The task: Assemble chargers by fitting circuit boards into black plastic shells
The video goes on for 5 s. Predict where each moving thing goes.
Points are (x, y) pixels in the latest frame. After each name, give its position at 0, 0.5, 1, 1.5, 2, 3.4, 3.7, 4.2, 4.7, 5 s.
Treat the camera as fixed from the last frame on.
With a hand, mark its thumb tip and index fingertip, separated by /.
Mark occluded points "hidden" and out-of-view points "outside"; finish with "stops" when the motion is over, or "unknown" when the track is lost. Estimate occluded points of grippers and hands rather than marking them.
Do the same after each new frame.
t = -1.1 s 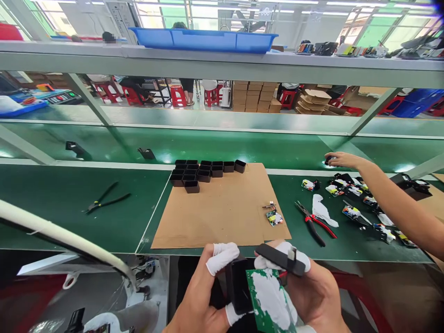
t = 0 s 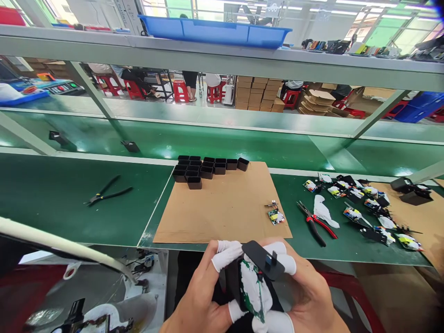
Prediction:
black plastic charger shell: (237, 282) (236, 280) (242, 280) (229, 270) (232, 253) (222, 214) (226, 217) (224, 216) (224, 221) (242, 227)
green circuit board with plug cap: (255, 290) (249, 285) (243, 278) hidden hidden hidden hidden hidden hidden hidden
left hand: (246, 292)/(242, 251) (242, 289)/(241, 250) (249, 315)/(237, 248) (212, 248)/(238, 250) unknown
right hand: (257, 314)/(258, 271) (243, 313)/(245, 265) (243, 317)/(244, 252) (247, 277)/(244, 250) (242, 251)/(238, 229) (233, 226)/(226, 217) (236, 227)/(229, 220) (235, 230)/(228, 222) (231, 227)/(229, 222) (249, 228)/(240, 222)

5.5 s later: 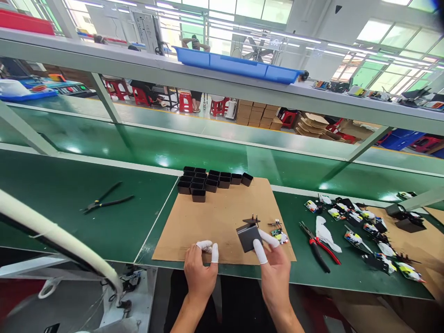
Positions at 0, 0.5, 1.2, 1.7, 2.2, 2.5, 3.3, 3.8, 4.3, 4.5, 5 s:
black plastic charger shell: (248, 238) (240, 237) (240, 251) (245, 285) (241, 279) (252, 238) (242, 242) (253, 256) (247, 251) (246, 250) (251, 233)
green circuit board with plug cap: hidden hidden (241, 252) (245, 285) (242, 278) hidden hidden hidden hidden hidden hidden
left hand: (213, 246)/(211, 248) (213, 245)/(211, 249) (219, 254)/(218, 249) (237, 290)/(229, 260) (236, 285)/(228, 259) (220, 248)/(216, 235) (215, 242)/(211, 239) (214, 243)/(212, 240) (200, 237)/(196, 234) (198, 236)/(193, 232) (191, 235)/(190, 226)
right hand: (256, 244)/(256, 233) (246, 248)/(238, 237) (243, 266)/(248, 256) (237, 295)/(252, 287) (239, 289)/(244, 283) (251, 251)/(247, 240) (248, 243)/(244, 239) (259, 262)/(252, 253) (261, 259)/(253, 256) (258, 256)/(249, 255) (253, 242)/(249, 235)

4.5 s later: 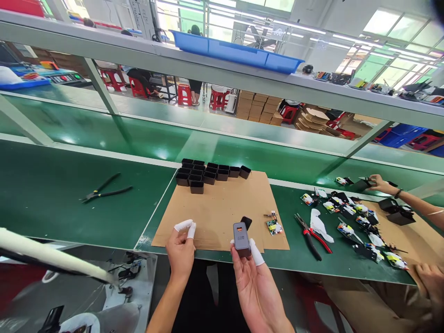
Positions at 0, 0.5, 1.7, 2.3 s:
black plastic charger shell: (241, 238) (246, 222) stops
right hand: (252, 243)/(244, 242) (248, 231)/(244, 225) (249, 213)/(243, 206) (247, 223)/(248, 209)

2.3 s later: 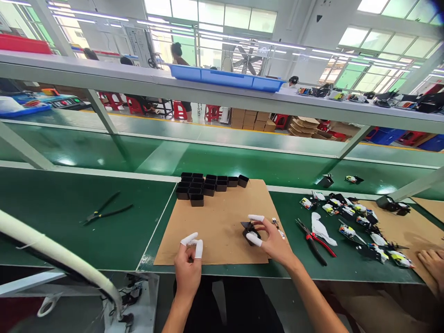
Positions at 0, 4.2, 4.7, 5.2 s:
black plastic charger shell: (251, 235) (213, 147) stops
green circuit board with plug cap: (353, 179) hidden (300, 154) (309, 153)
right hand: (250, 232)/(250, 218) (295, 167)/(300, 168) (297, 149)/(296, 151) (308, 150)/(316, 140)

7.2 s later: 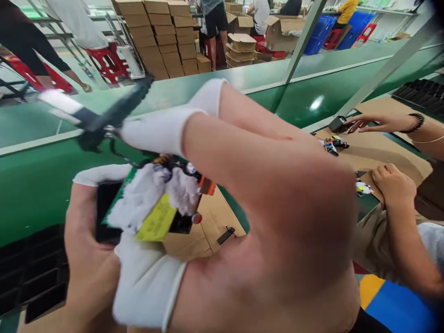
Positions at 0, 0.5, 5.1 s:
black plastic charger shell: (149, 238) (188, 251) hidden

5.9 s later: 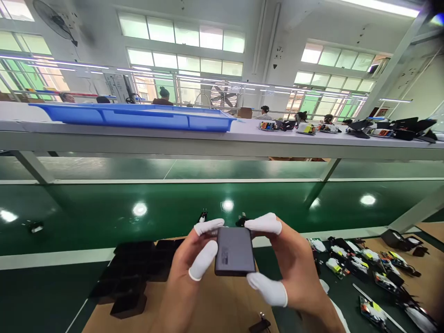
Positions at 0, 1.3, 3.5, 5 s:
black plastic charger shell: (234, 252) (224, 253) outside outside
left hand: (212, 243)/(217, 227) (223, 271)/(218, 248) unknown
right hand: (245, 276)/(249, 231) (238, 259)/(238, 233) outside outside

